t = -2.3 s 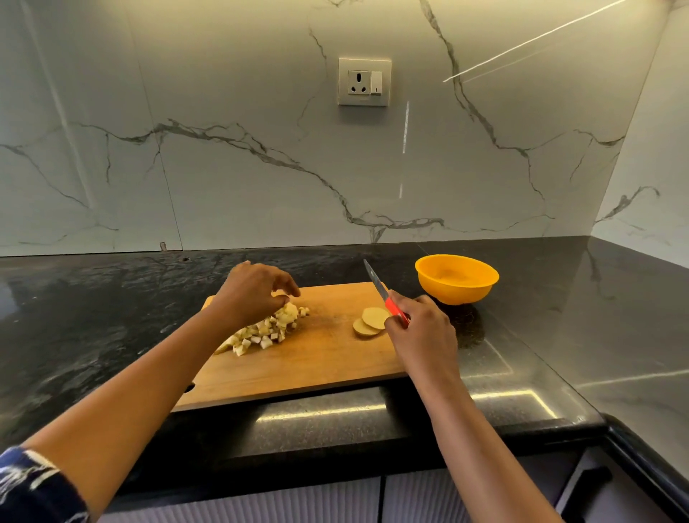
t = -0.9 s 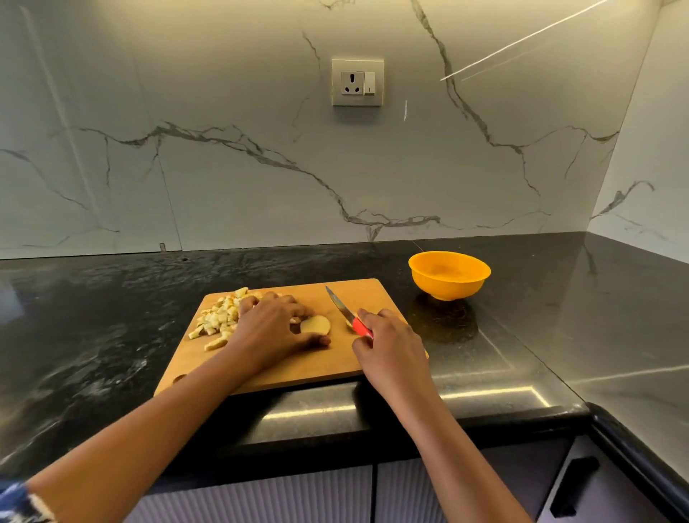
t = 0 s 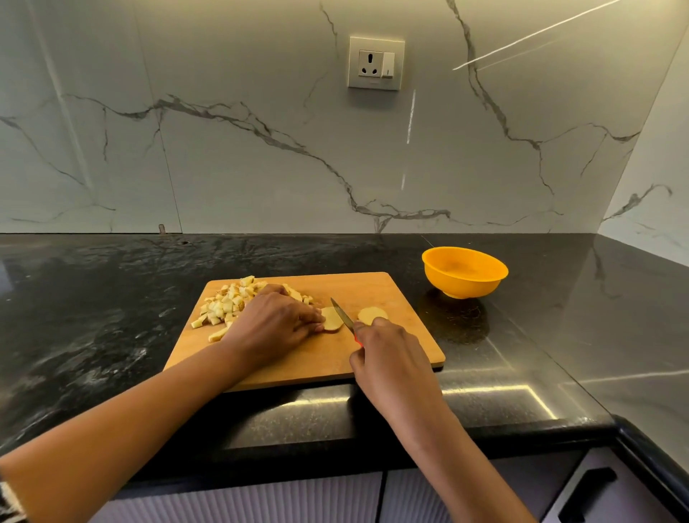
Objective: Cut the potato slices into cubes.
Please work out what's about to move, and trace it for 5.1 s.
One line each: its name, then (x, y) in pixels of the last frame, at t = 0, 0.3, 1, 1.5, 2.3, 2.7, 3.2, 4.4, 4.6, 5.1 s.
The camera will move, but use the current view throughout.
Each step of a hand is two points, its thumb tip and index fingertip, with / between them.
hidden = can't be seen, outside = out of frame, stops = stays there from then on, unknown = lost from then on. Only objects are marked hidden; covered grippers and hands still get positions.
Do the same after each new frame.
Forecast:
red-handled knife: (354, 330) (352, 333) (348, 330) (343, 332) (340, 336) (335, 333) (351, 362) (361, 331) (386, 285) (393, 295)
left hand: (324, 323)/(328, 311) (324, 320)/(328, 308) (323, 321)/(327, 308) (322, 320)/(324, 306) (323, 319)/(325, 304) (323, 319)/(324, 304) (320, 317)/(323, 303) (318, 318)/(319, 303) (313, 299)/(319, 283) (334, 298)/(345, 297)
right hand: (349, 330)/(345, 308) (349, 339)/(343, 319) (343, 333)/(342, 298) (339, 346)/(333, 321) (330, 337)/(331, 312) (327, 345)/(326, 327) (344, 359)/(349, 314) (362, 329)/(360, 289) (389, 290)/(394, 257) (397, 299)/(404, 269)

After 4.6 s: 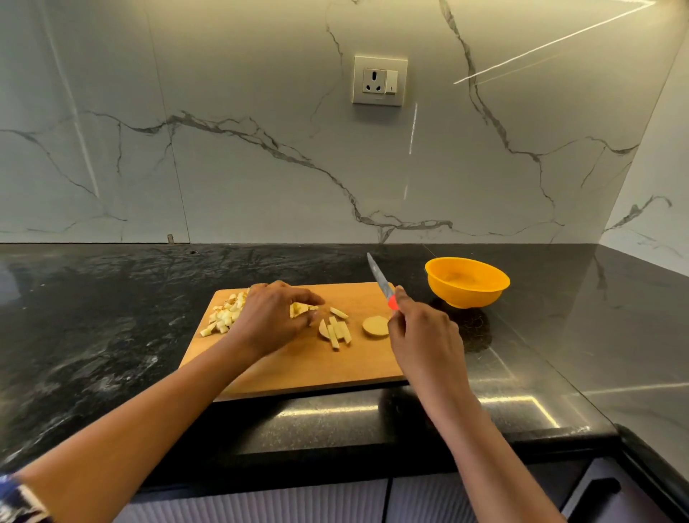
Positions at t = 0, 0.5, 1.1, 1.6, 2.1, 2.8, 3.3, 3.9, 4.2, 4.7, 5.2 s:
red-handled knife: (390, 295) (396, 305) (399, 305) (402, 306) (402, 307) (375, 337) (377, 344) (374, 342) stops
left hand: (319, 309)/(325, 293) (339, 308)/(349, 307) (339, 316)/(366, 311) (329, 338)/(361, 324) (329, 337)/(360, 325) (349, 337)/(335, 308) (338, 332)/(328, 297) (318, 326)/(321, 313) (326, 326)/(321, 307) (333, 328)/(331, 305) (338, 343)/(328, 305)
right hand: (393, 300)/(398, 268) (401, 309)/(407, 280) (405, 310)/(411, 283) (406, 310)/(413, 283) (407, 309)/(413, 282) (375, 337)/(374, 306) (379, 341)/(375, 311) (377, 340)/(371, 309) (380, 339)/(373, 310) (376, 341)/(373, 306) (371, 341)/(370, 310)

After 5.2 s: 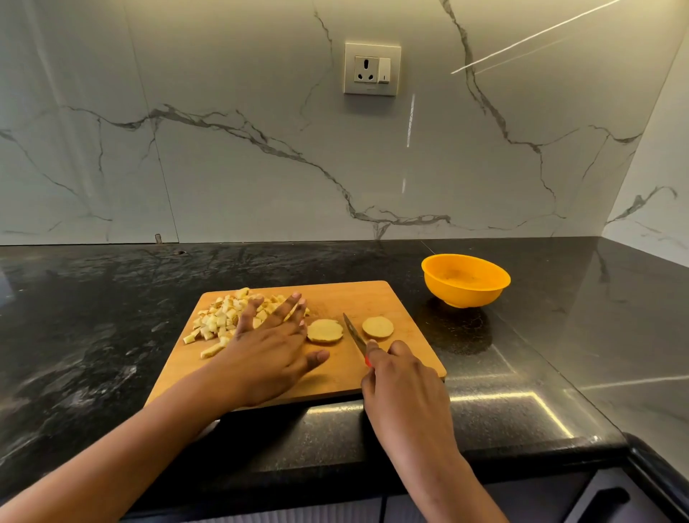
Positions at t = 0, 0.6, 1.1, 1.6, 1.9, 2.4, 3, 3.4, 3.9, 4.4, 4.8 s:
red-handled knife: (364, 349) (355, 348) (359, 350) (355, 347) (346, 344) (351, 357) (334, 340) (337, 358) (344, 349) (331, 346) (332, 358)
left hand: (326, 352)/(319, 308) (342, 363)/(316, 303) (334, 334)/(334, 311) (323, 339)/(333, 311) (330, 333)/(333, 316) (327, 331)/(329, 304) (325, 329)/(324, 310) (324, 329)/(323, 311) (319, 326)/(317, 300) (320, 327)/(318, 307) (320, 328)/(317, 308)
right hand: (363, 348)/(362, 314) (354, 353)/(354, 321) (360, 350)/(357, 315) (352, 350)/(354, 310) (344, 351)/(340, 321) (348, 359)/(347, 321) (329, 353)/(328, 329) (338, 376)/(329, 335) (345, 354)/(343, 338) (333, 355)/(336, 314) (342, 378)/(336, 347)

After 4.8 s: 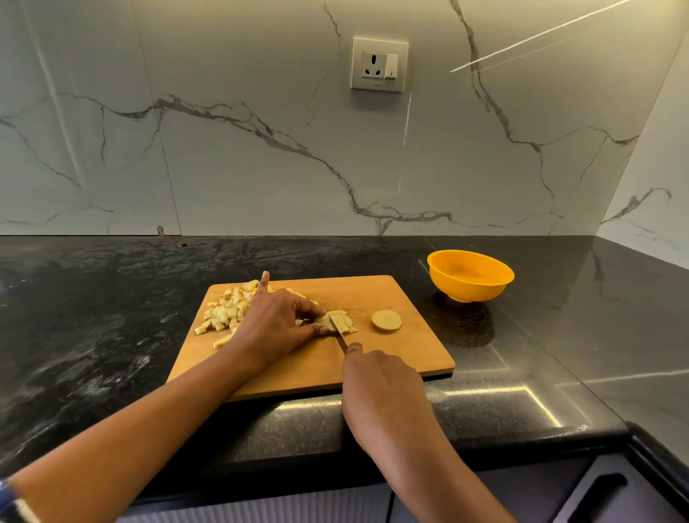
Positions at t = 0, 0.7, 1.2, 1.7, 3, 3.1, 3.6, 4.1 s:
red-handled knife: (346, 348) (338, 342) (341, 359) (340, 349) (360, 330) (372, 327) (384, 314) (386, 313)
left hand: (331, 320)/(327, 300) (322, 319)/(321, 303) (321, 320)/(318, 307) (330, 343)/(329, 330) (305, 301)/(313, 292) (297, 296)/(306, 281) (319, 301)/(324, 293) (352, 335)/(352, 308)
right hand: (356, 367)/(348, 338) (342, 346)/(342, 317) (349, 373)/(349, 328) (343, 352)/(347, 312) (368, 348)/(358, 310) (377, 332)/(371, 295) (388, 322)/(389, 289) (389, 321)/(393, 290)

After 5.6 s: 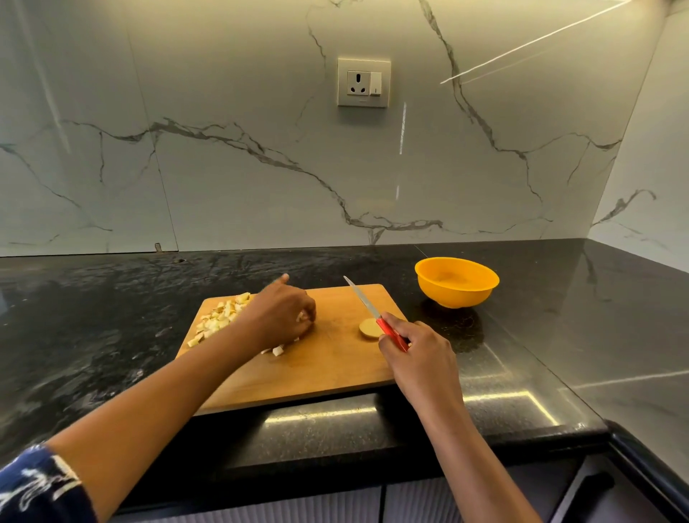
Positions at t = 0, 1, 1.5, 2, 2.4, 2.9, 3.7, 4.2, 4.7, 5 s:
red-handled knife: (378, 317) (412, 313) (385, 329) (370, 339) (361, 329) (369, 338) (366, 350) (356, 337) (368, 355) (357, 339)
round potato slice: (371, 328) (375, 328) (347, 325) stops
left hand: (317, 315)/(319, 313) (379, 335)/(378, 315) (335, 332)/(341, 316) (336, 338)/(343, 328) (340, 333)/(348, 323) (339, 333)/(348, 322) (336, 333)/(347, 324) (335, 335)/(346, 328) (333, 333)/(345, 324) (331, 340)/(345, 324)
right hand: (381, 327)/(383, 302) (416, 321)/(419, 300) (389, 327)/(387, 299) (370, 332)/(365, 318) (361, 333)/(358, 325) (373, 333)/(366, 304) (374, 358)/(361, 324) (355, 335)/(351, 314) (370, 350)/(361, 320) (358, 333)/(352, 304)

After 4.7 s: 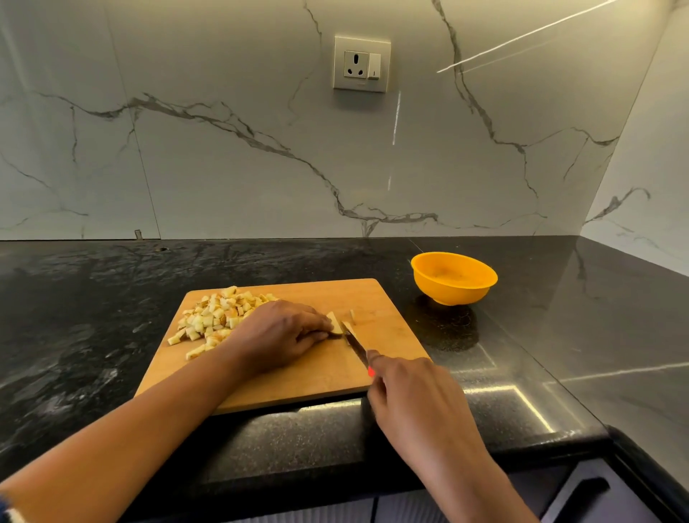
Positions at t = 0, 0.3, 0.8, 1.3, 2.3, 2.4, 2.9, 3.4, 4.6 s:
red-handled knife: (364, 357) (352, 339) (343, 340) (353, 349) (403, 312) stops
left hand: (326, 332)/(338, 321) (324, 339)/(338, 321) (324, 346)/(340, 323) (328, 339)/(335, 303) (356, 333)/(361, 316) (359, 327)/(361, 302) (342, 308)/(357, 314) (356, 311)/(364, 312) (341, 328)/(364, 318)
right hand: (366, 353)/(356, 319) (353, 333)/(347, 302) (346, 347)/(339, 320) (354, 351)/(349, 317) (408, 312)/(411, 285) stops

